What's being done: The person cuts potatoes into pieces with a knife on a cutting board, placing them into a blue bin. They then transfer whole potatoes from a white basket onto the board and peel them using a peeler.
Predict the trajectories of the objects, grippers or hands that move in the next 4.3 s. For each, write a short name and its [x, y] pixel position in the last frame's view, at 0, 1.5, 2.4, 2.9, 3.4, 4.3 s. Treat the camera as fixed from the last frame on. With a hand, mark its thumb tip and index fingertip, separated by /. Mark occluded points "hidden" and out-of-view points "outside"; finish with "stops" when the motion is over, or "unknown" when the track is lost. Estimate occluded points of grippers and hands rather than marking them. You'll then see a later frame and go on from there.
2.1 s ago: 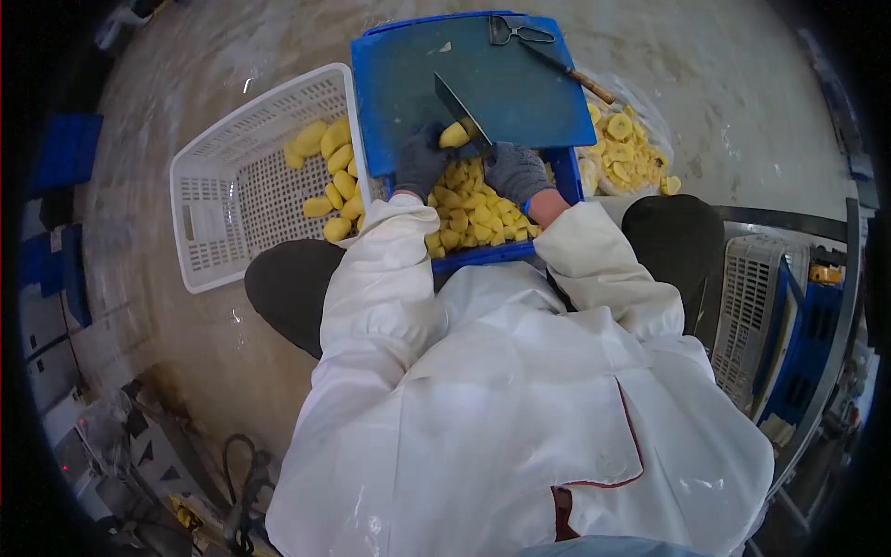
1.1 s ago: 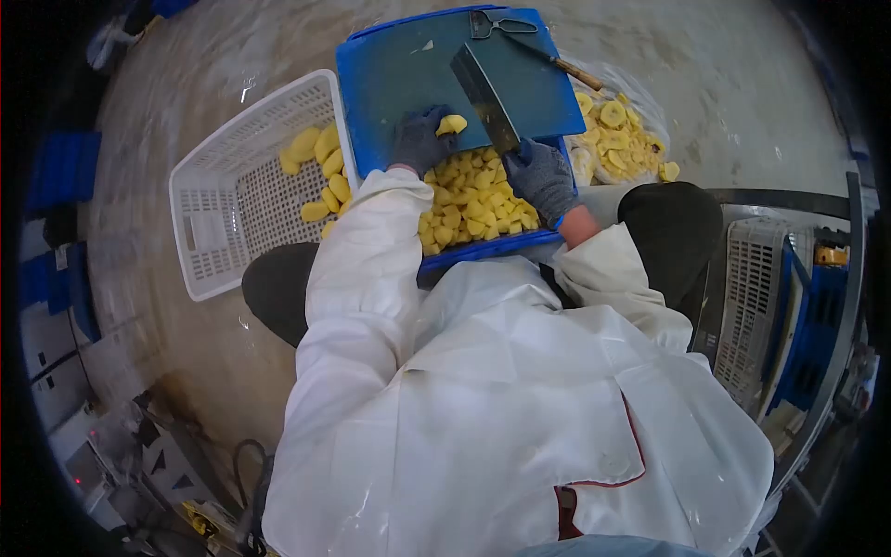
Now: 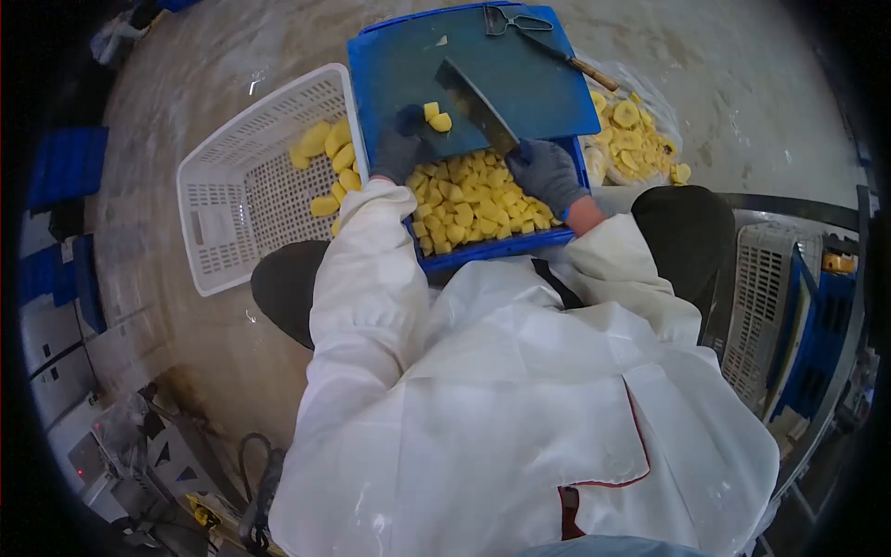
cleaver with dark handle: [480, 109] [461, 96] [478, 108] [492, 98] stops
left hand: [418, 134]/[415, 110] [364, 189]/[365, 180] [453, 283]/[462, 265] [287, 196]/[290, 188] [295, 210]/[295, 201] [504, 207]/[513, 184]
right hand: [510, 154]/[517, 150] [504, 131]/[496, 101] [505, 135]/[501, 105] [489, 139]/[483, 123] [503, 230]/[502, 202] [522, 193]/[505, 173]

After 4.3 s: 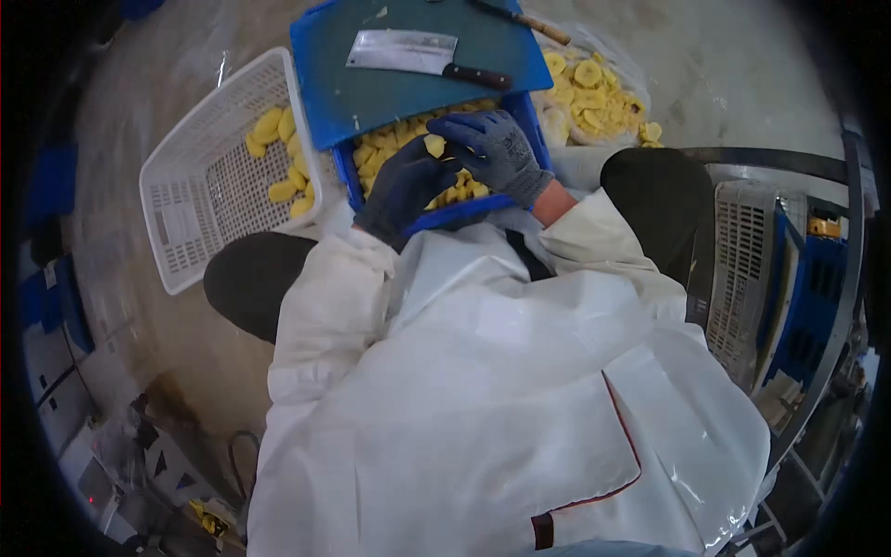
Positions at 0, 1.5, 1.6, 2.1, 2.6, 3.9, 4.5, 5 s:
curved knife with wooden handle: [521, 18] [560, 114] [566, 123] [584, 194] [583, 201] [605, 205] [600, 214] [677, 135]
small potato chunk: [434, 145] [471, 136] [481, 138] [530, 165] [546, 180] [588, 194] [603, 190] [606, 153]
left hand: [439, 164]/[450, 140] [481, 150]/[483, 126] [493, 150]/[493, 122] [529, 186]/[546, 143] [548, 201]/[563, 171] [600, 215]/[604, 155] [617, 216]/[611, 154] [622, 170]/[624, 127]
right hand: [460, 148]/[438, 128] [568, 145]/[565, 127] [572, 159]/[570, 135] [622, 213]/[611, 177] [626, 223]/[614, 186] [640, 235]/[637, 195] [635, 237]/[634, 198] [669, 188]/[677, 160]

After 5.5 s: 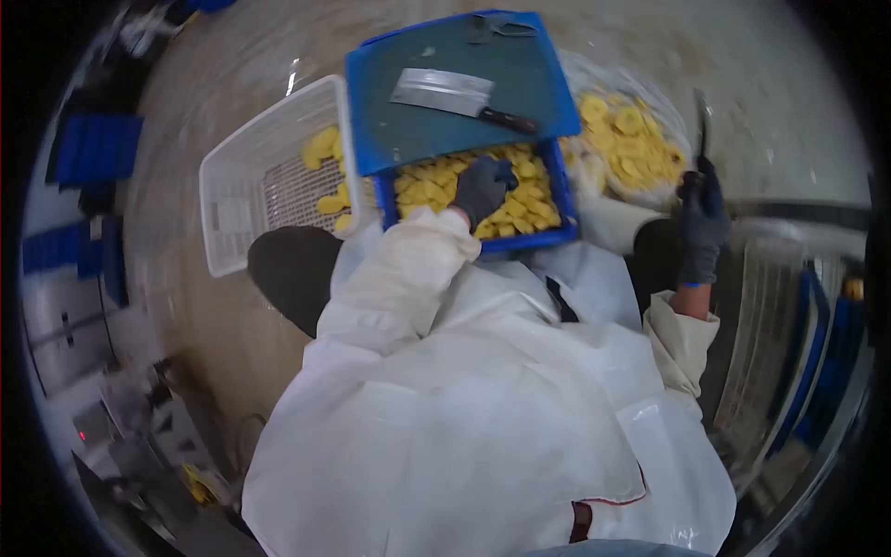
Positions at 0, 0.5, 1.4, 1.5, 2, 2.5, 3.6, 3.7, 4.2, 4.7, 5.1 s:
curved knife with wooden handle: [700, 146] [530, 83] stops
largest knobbly peeled potato: hidden hidden hidden hidden hidden [336, 73] [380, 56] stops
thin curved peeled potato: hidden hidden [347, 135] [352, 133] hidden hidden hidden hidden hidden [354, 105] [354, 105]
plump peeled potato: hidden hidden hidden hidden hidden [352, 140] [352, 140] [352, 140] [350, 118] [348, 86] [433, 62]
oval peeled potato: hidden hidden hidden hidden hidden hidden [286, 168] [286, 168] [329, 176] [309, 143] [377, 101]
tiny peeled potato: hidden hidden [315, 145] [315, 145] [315, 145] [315, 145] [315, 145] [315, 145] [346, 161] hidden hidden
left hand: [507, 181]/[510, 167] [254, 171]/[250, 162] [338, 135]/[333, 132] [344, 135]/[338, 129] [341, 137]/[335, 135] [350, 150]/[341, 139] [283, 132]/[289, 127] [296, 142]/[299, 139] [340, 180]/[342, 171] [325, 153]/[326, 141] [365, 144]/[367, 129]
right hand: [680, 179]/[690, 164] [533, 95]/[538, 77] [344, 140]/[342, 135] [348, 146]/[345, 140] [350, 169]/[348, 161] [325, 87]/[338, 76] [275, 118]/[274, 111] [295, 139]/[301, 134] [334, 159]/[337, 149] [319, 93]/[331, 83] [414, 59]/[420, 35]

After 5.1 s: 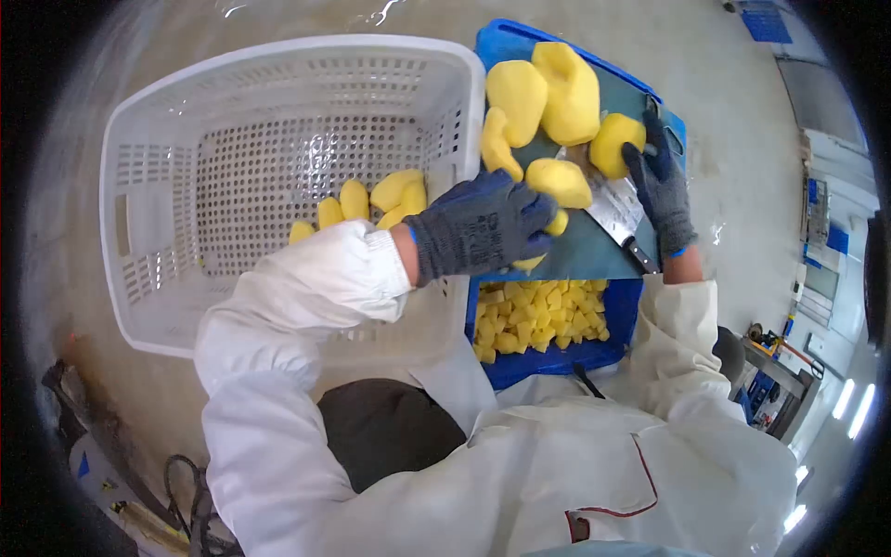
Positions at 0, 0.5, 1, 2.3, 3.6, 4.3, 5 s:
large oval peeled potato: [536, 240] [514, 220] stops
oblong peeled potato: hidden hidden hidden [291, 199] [592, 184] stops
slim peeled potato: hidden hidden hidden [297, 152] [620, 209] stops
long thick peeled potato: hidden hidden hidden hidden hidden [357, 177] [581, 233]
long narrow peeled potato: [411, 214] [411, 214] [411, 214] [411, 214] hidden [403, 326] [653, 174]
left hand: [518, 253]/[540, 237] [318, 207]/[304, 191] [346, 232]/[331, 197] [310, 178]/[304, 134] [406, 194]/[397, 175] [361, 173]/[384, 152] [529, 184]/[549, 147]
right hand: [628, 147]/[648, 117] [349, 230]/[350, 217] [348, 218]/[338, 185] [634, 88]/[615, 71] [386, 246]/[386, 237] [447, 348]/[409, 305] [679, 223]/[701, 194]

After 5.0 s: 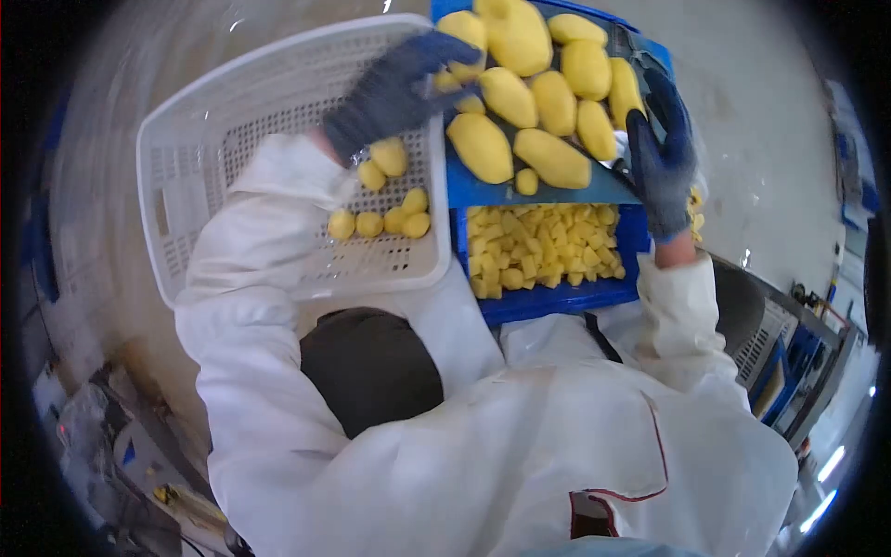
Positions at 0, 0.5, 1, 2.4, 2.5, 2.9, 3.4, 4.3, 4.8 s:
short peeled potato: hidden hidden [338, 200] [509, 66] [500, 67] outside [656, 75] [645, 66] [645, 66]
oval peeled potato: [390, 156] [378, 145] [378, 142] [582, 31] [584, 30] [611, 31] [679, 111] stops
left hand: [458, 100]/[471, 68] [354, 205]/[350, 197] [327, 197]/[335, 185] [515, 94]/[547, 59] [519, 84]/[548, 45] [607, 2]/outside [662, 86]/[695, 71] [303, 185]/[301, 186] [394, 221]/[391, 207]
right hand: [628, 114]/[644, 82] [356, 183]/[362, 146] [350, 166]/[371, 143] [547, 99]/[560, 41] [550, 103]/[557, 50] [608, 64]/[604, 48] [684, 126]/[700, 101] [532, 172]/[526, 130] [417, 221]/[421, 218]

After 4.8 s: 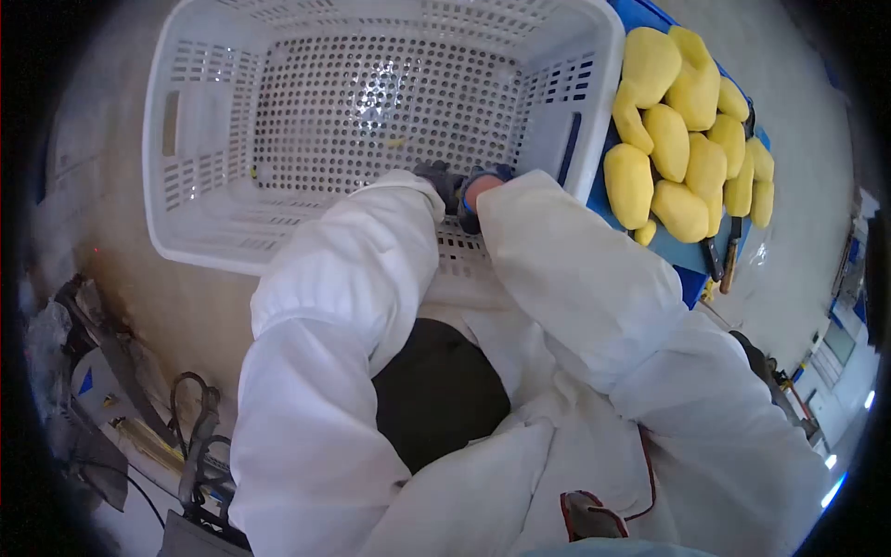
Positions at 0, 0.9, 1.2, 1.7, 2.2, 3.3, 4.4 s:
cleaver with dark handle: [709, 245] [709, 245] [709, 245] [709, 245] [709, 245] [709, 245] [716, 288]
handful of small peeled potatoes: hidden hidden [398, 120] [791, 137] [744, 190] [766, 235] [766, 235]
round peeled potato: hidden hidden hidden hidden [671, 318] [741, 247] [741, 247]
left hand: [457, 204]/[454, 185] [436, 170]/[430, 154] [389, 97]/[403, 103] [797, 166]/[792, 120] [756, 206]/[764, 171] [679, 321]/[683, 310] [689, 257]/[704, 230]
right hand: [469, 205]/[472, 203] [449, 217]/[450, 213] [465, 214]/[469, 205] [477, 262]/[479, 243] [702, 365]/[693, 323] [743, 290]/[755, 278] [696, 345]/[707, 325]

